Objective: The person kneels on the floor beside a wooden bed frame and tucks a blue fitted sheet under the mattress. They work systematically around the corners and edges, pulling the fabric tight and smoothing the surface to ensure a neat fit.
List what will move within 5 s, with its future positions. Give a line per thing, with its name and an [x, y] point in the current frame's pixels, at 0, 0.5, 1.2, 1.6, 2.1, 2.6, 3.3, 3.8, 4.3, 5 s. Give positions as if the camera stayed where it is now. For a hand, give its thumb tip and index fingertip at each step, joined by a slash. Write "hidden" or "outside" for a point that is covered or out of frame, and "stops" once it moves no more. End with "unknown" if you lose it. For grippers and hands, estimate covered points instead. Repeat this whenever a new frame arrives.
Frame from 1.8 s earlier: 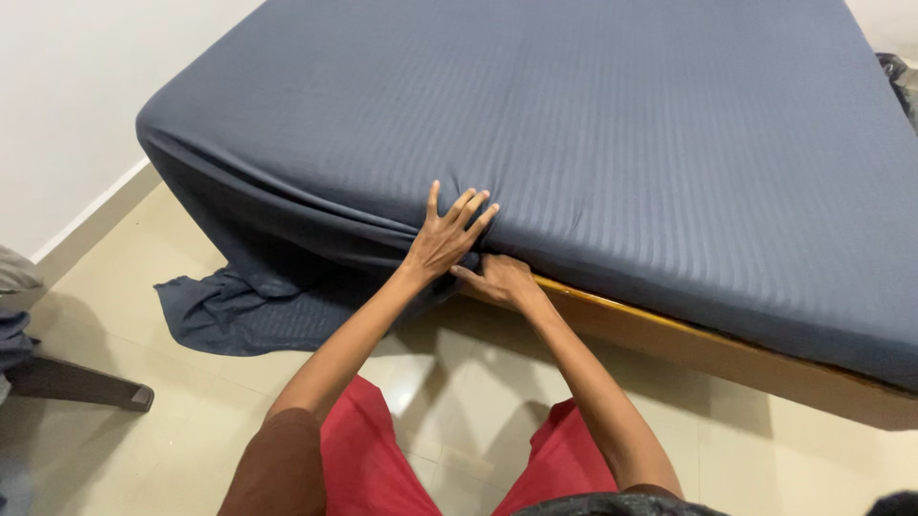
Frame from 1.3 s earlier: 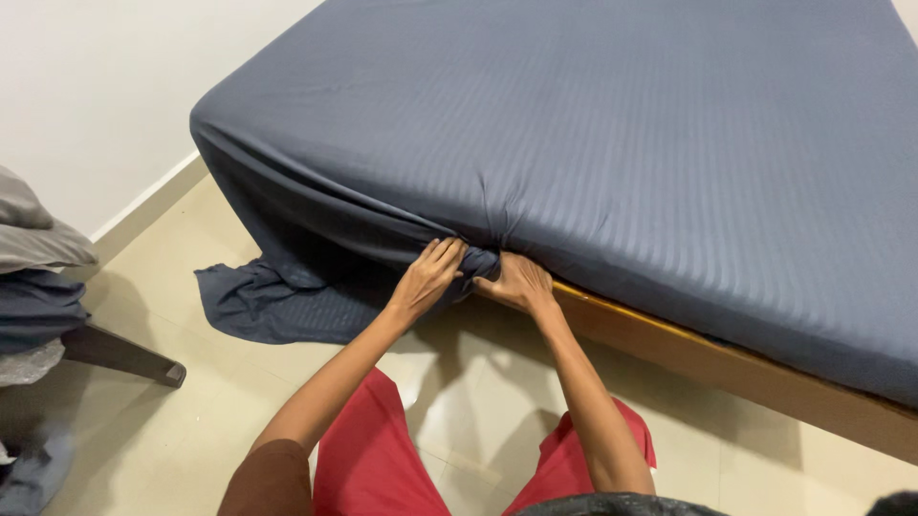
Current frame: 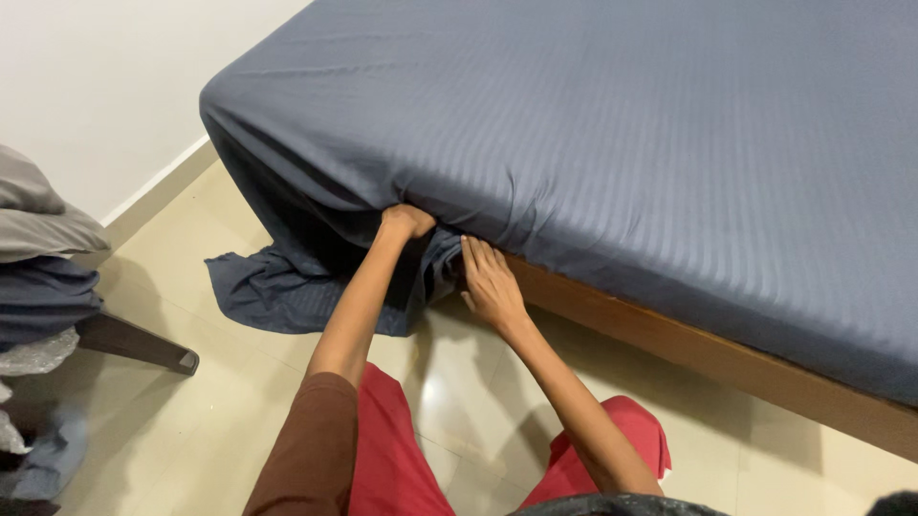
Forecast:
blue striped bed sheet: [567, 155] [560, 155] [573, 151] [566, 157] [568, 162] [568, 157] [571, 167] [573, 163] [574, 154] [586, 164]
left hand: [432, 216]/[423, 217] [425, 259]/[423, 236] [438, 226]/[444, 218] [432, 248]/[438, 235] [501, 251]/[503, 244] [495, 273]/[496, 269] [498, 269]/[499, 269] [522, 259]/[505, 248] [540, 224]/[572, 192] [525, 248]/[579, 198]
right hand: [458, 294]/[465, 237] [457, 268]/[463, 246] [500, 297]/[503, 278] [557, 278]/[556, 261] [552, 283]/[555, 287] [557, 300]/[550, 290] [550, 281]/[563, 256] [564, 264]/[567, 218] [568, 236]/[569, 209] [611, 288]/[623, 224]

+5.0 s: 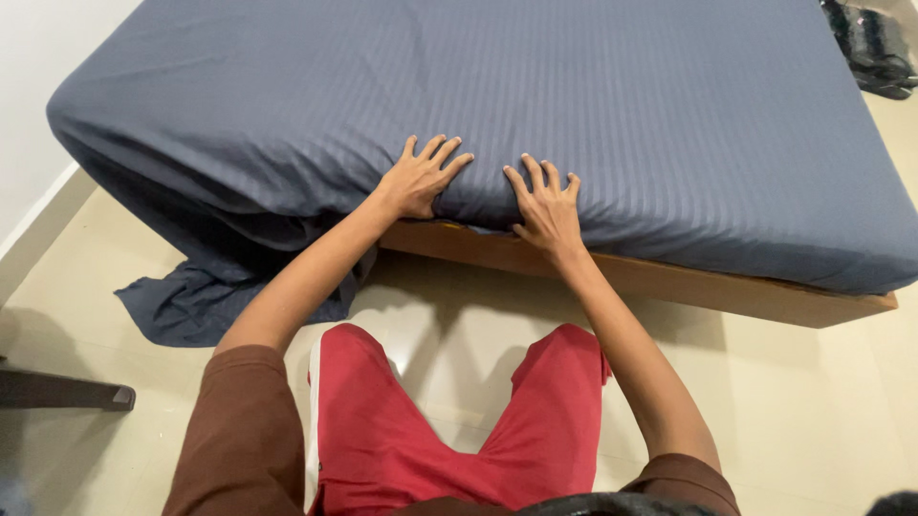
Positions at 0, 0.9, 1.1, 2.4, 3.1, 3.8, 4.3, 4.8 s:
blue striped bed sheet: [466, 118] [468, 106] [462, 107] [467, 93] [488, 105] [496, 116] [499, 120] [441, 123]
left hand: [431, 208]/[468, 151] [430, 186]/[468, 151] [445, 191]/[488, 179] [532, 225]/[570, 166] [597, 242]/[636, 178] [646, 257]/[649, 175] [673, 252]/[703, 181] [486, 198]/[478, 154]
right hand: [515, 228]/[509, 167] [524, 212]/[504, 161] [539, 233]/[526, 169] [579, 237]/[578, 166] [646, 250]/[644, 190] [703, 268]/[693, 191] [711, 260]/[711, 195] [591, 216]/[631, 180]

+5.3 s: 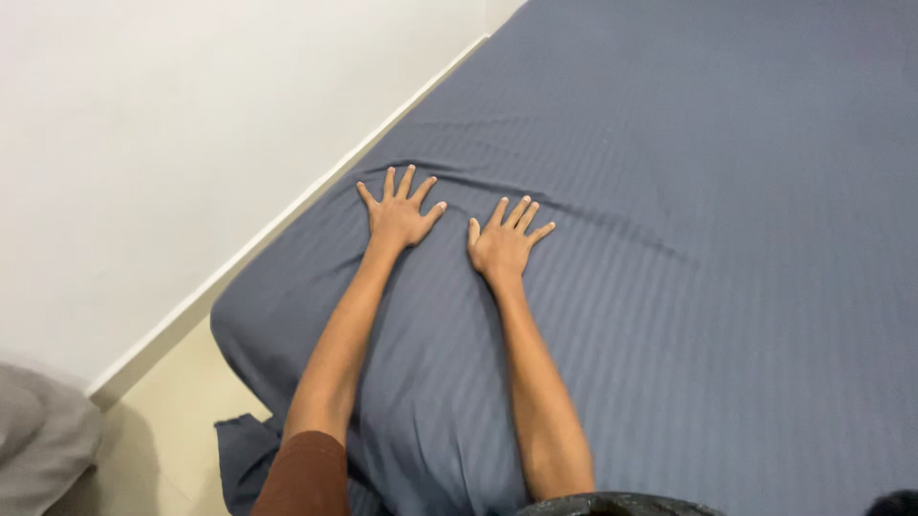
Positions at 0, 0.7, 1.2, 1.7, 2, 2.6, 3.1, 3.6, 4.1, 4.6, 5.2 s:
blue striped bed sheet: [602, 265] [611, 427] [582, 372] [585, 369] [597, 366] [589, 360] [584, 340] [583, 340] [581, 335] [577, 351] [570, 361]
left hand: [443, 207]/[430, 176] [451, 484]/[453, 438] [416, 283]/[415, 262] [463, 434]/[458, 430] [538, 472]/[534, 469] [534, 471]/[532, 463] [537, 482]/[551, 454] [544, 475]/[554, 462] [536, 475]/[551, 461] [525, 458]/[557, 460] [494, 438]/[506, 430]
right hand: [469, 222]/[506, 199] [453, 501]/[489, 454] [405, 329]/[415, 299] outside/[517, 488] outside/[585, 514] outside/[583, 490] [567, 493]/[583, 479] outside/[614, 515] outside outside [534, 449]/[552, 389]

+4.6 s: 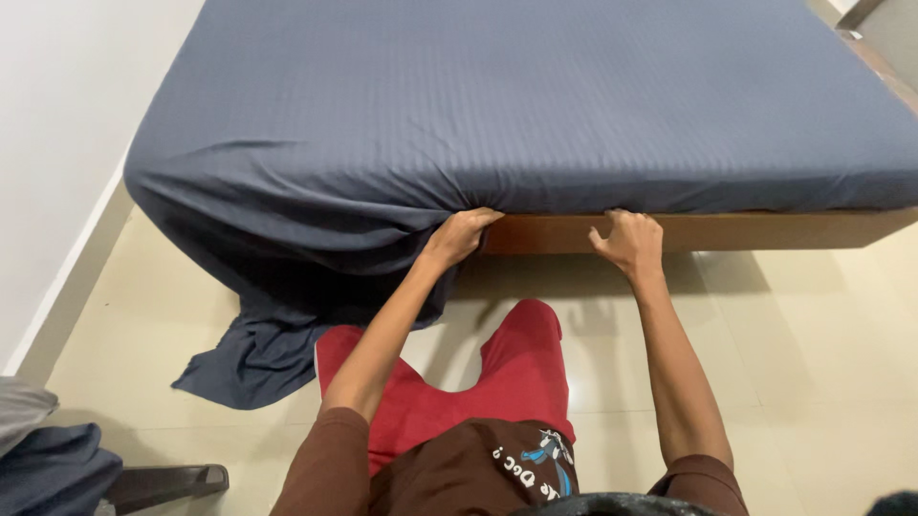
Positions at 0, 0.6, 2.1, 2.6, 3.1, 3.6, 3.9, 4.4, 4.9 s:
blue striped bed sheet: [480, 118] [482, 117] [470, 125] [470, 122] [461, 127] [465, 118] [486, 109] [483, 113] [461, 105]
left hand: [477, 224]/[501, 211] [451, 213]/[457, 200] [445, 173]/[462, 139] [444, 171]/[459, 137] [450, 206]/[454, 140] [442, 191]/[455, 141] [440, 194]/[436, 142] [399, 189]/[416, 150] [402, 180]/[404, 128]
right hand: [595, 229]/[608, 215] [483, 209]/[477, 148] [490, 190]/[465, 160] [463, 199]/[469, 158] [453, 201]/[454, 129] [456, 194]/[448, 137] [452, 210]/[431, 146] [443, 210]/[425, 160] [421, 192]/[393, 137]

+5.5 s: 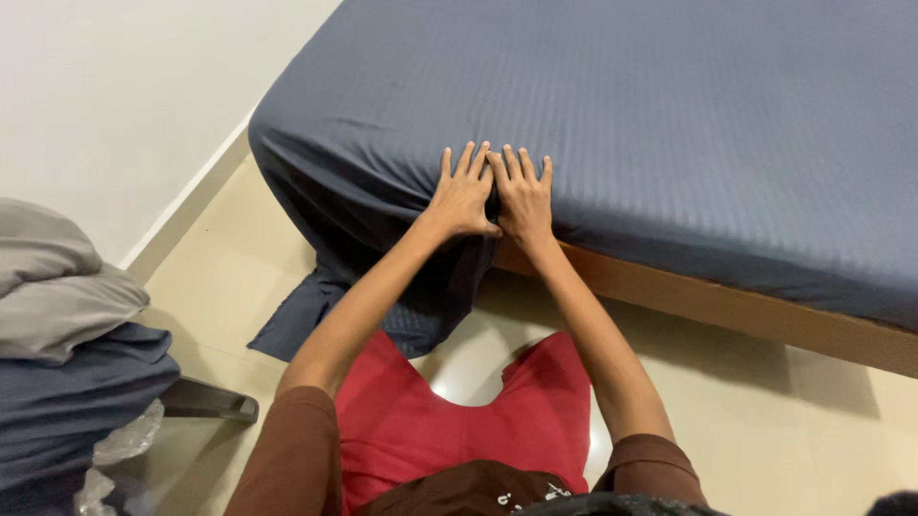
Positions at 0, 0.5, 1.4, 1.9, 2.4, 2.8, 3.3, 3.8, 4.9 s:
blue striped bed sheet: [581, 136] [577, 146] [561, 143] [569, 140] [549, 138] [530, 137] [549, 133] [566, 140] [568, 132]
left hand: [495, 228]/[489, 157] [477, 221]/[488, 165] [479, 188]/[491, 148] [402, 214]/[403, 200] [398, 227]/[399, 218] [428, 215]/[406, 211] [430, 177]/[442, 139] [425, 199]/[443, 144] [424, 177]/[446, 143]
right hand: [497, 207]/[494, 152] [497, 230]/[494, 160] [489, 220]/[475, 157] [471, 226]/[485, 161] [456, 211]/[460, 173] [455, 195]/[448, 158] [451, 207]/[450, 158] [490, 291]/[514, 226] [500, 239]/[509, 229]

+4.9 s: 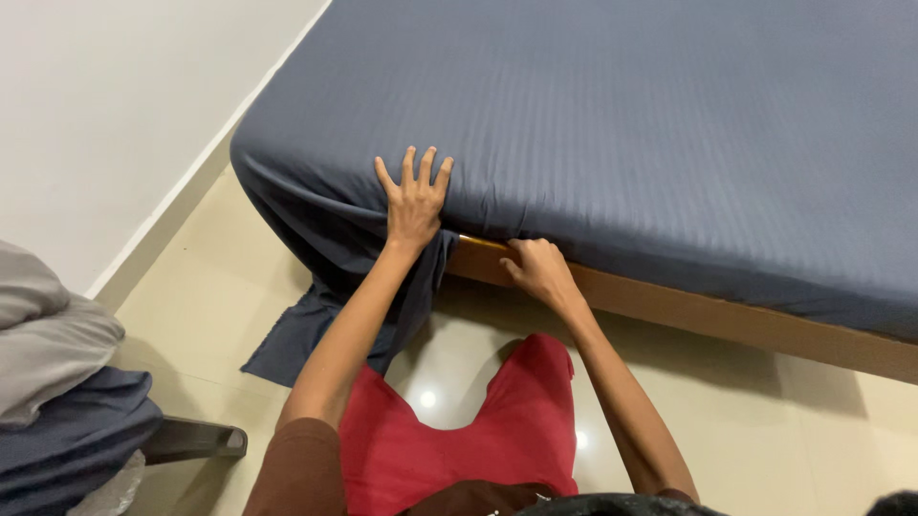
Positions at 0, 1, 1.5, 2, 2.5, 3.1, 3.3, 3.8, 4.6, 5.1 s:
blue striped bed sheet: [574, 146] [523, 147] [513, 151] [517, 149] [519, 136] [539, 148] [539, 151] [528, 141] [515, 140] [502, 131]
left hand: [423, 193]/[447, 158] [288, 213]/[248, 209] [256, 234]/[247, 241] [251, 229]/[240, 225] [369, 239]/[370, 228] [373, 224]/[368, 216] [361, 217]/[337, 203] [319, 195]/[301, 135] [331, 209]/[302, 147] [296, 177]/[300, 142]
right hand: [504, 257]/[512, 246] [443, 304]/[426, 257] [425, 288]/[409, 239] [396, 279]/[402, 223] [402, 253]/[401, 235] [407, 249]/[397, 229] [406, 254]/[391, 228] [403, 289]/[386, 235] [376, 249]/[367, 216] [359, 257]/[331, 222]

